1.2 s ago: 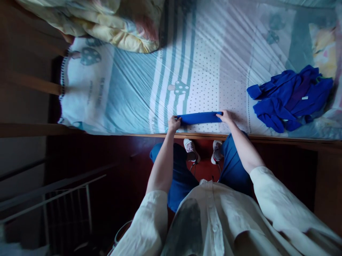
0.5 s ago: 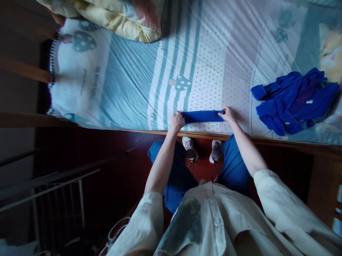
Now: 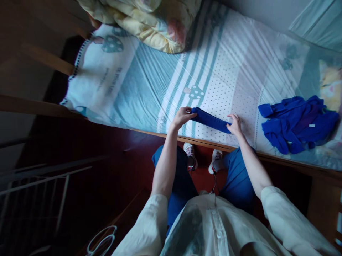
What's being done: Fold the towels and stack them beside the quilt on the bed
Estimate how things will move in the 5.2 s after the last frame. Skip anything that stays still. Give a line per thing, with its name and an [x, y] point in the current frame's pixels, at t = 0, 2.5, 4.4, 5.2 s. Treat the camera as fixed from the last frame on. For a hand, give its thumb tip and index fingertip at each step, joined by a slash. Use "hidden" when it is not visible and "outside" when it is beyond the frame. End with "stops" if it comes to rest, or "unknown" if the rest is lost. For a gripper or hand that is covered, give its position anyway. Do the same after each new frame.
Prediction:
blue towel: [211, 121] [158, 50] stops
blue towel: hidden hidden [341, 150] [277, 255]
left hand: [197, 113]/[195, 110] [177, 117]/[170, 107] unknown
right hand: [227, 123]/[227, 117] [218, 95]/[223, 84] outside outside/[268, 253]

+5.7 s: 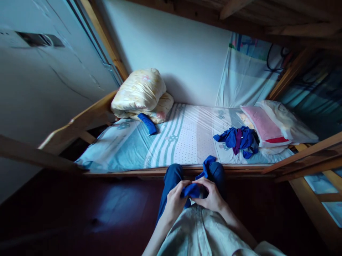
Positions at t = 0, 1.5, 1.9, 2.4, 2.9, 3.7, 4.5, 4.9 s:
blue towel: [198, 187] [147, 176] [165, 170] [182, 166] [187, 152] [184, 158] [180, 135] [182, 145]
left hand: [183, 191]/[191, 186] [111, 156]/[95, 170] [94, 150]/[88, 147] [109, 152]/[116, 147] [112, 151]/[117, 151] [126, 147]/[129, 149] [138, 148]/[143, 148] [139, 165]/[147, 163]
right hand: [191, 198]/[190, 184] [206, 195]/[204, 196] [227, 166]/[227, 168] [245, 152]/[243, 155] [243, 142]/[242, 144] [229, 140]/[229, 140] [218, 141]/[215, 140] [219, 156]/[216, 157]

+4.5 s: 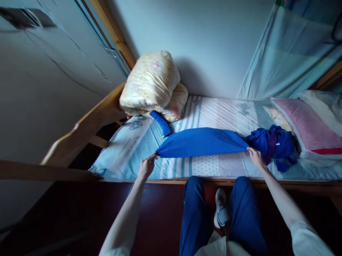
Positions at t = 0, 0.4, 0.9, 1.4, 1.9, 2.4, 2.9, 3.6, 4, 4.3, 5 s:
blue towel: [202, 143] [203, 154] [202, 156] [195, 153] stops
pile of blue and purple towels: [273, 145] [273, 145] [273, 145] [267, 142] [255, 139] [238, 141] stops
left hand: [153, 158]/[159, 157] [156, 175]/[164, 171] [165, 173]/[168, 166] [187, 163]/[188, 155] [187, 164]/[187, 156] [187, 164]/[187, 155] [187, 164]/[187, 155] [186, 163]/[187, 155] [196, 163]/[198, 156] [170, 158]/[167, 152] [181, 147]/[179, 141]
right hand: [249, 150]/[244, 149] [246, 167]/[243, 167] [244, 169]/[240, 168] [243, 145]/[241, 141] [230, 138]/[235, 133] [203, 158]/[204, 151] [234, 154]/[238, 150] [198, 159]/[199, 152] stops

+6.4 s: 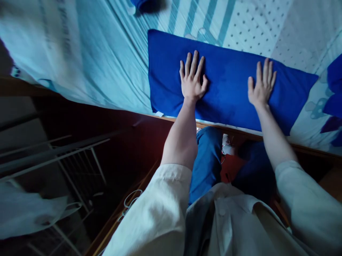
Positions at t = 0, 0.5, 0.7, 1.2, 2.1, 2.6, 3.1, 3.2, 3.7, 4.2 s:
blue towel: [226, 84] [226, 84] [226, 84] [226, 84] [239, 93] [244, 100] [285, 159] [334, 253] hidden hidden
left hand: [206, 77]/[203, 56] [209, 80]/[202, 56] [208, 77]/[203, 56] [208, 78]/[203, 57] [224, 70]/[225, 59] [245, 60]/[245, 59] [292, 11]/[289, 18] unknown
right hand: [249, 76]/[258, 62] [306, 76]/[317, 69] [291, 88]/[299, 84] [224, 120]/[220, 127] [217, 115]/[219, 122] [221, 116]/[222, 123] [266, 155]/[259, 156] [332, 201]/[303, 179] unknown

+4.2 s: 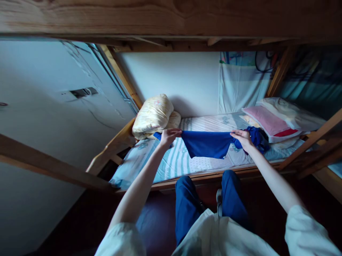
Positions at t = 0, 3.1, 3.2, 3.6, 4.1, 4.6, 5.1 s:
blue towel: [207, 144] [202, 153] stops
right hand: [229, 134]/[231, 132] [217, 162]/[217, 163] [216, 159]/[216, 159] [212, 149]/[212, 150] [210, 143]/[210, 143] [208, 142]/[209, 140] [208, 145]/[209, 141]

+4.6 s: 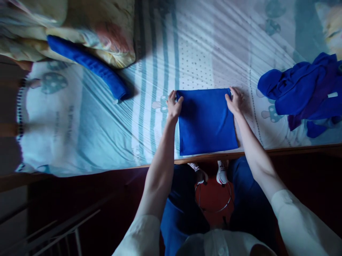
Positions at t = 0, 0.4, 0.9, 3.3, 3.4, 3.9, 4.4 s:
blue towel: [206, 121] [207, 121] [207, 121] [210, 135] [209, 133] [207, 128] [207, 128]
left hand: [187, 97]/[181, 87] [188, 103]/[180, 93] [198, 130]/[193, 119] [180, 152]/[180, 148] [180, 150]/[181, 148] [179, 144]/[181, 144] [180, 143]/[182, 144]
right hand: [223, 93]/[224, 86] [221, 99]/[225, 88] [217, 124]/[220, 111] [235, 144]/[234, 140] [234, 142]/[233, 140] stops

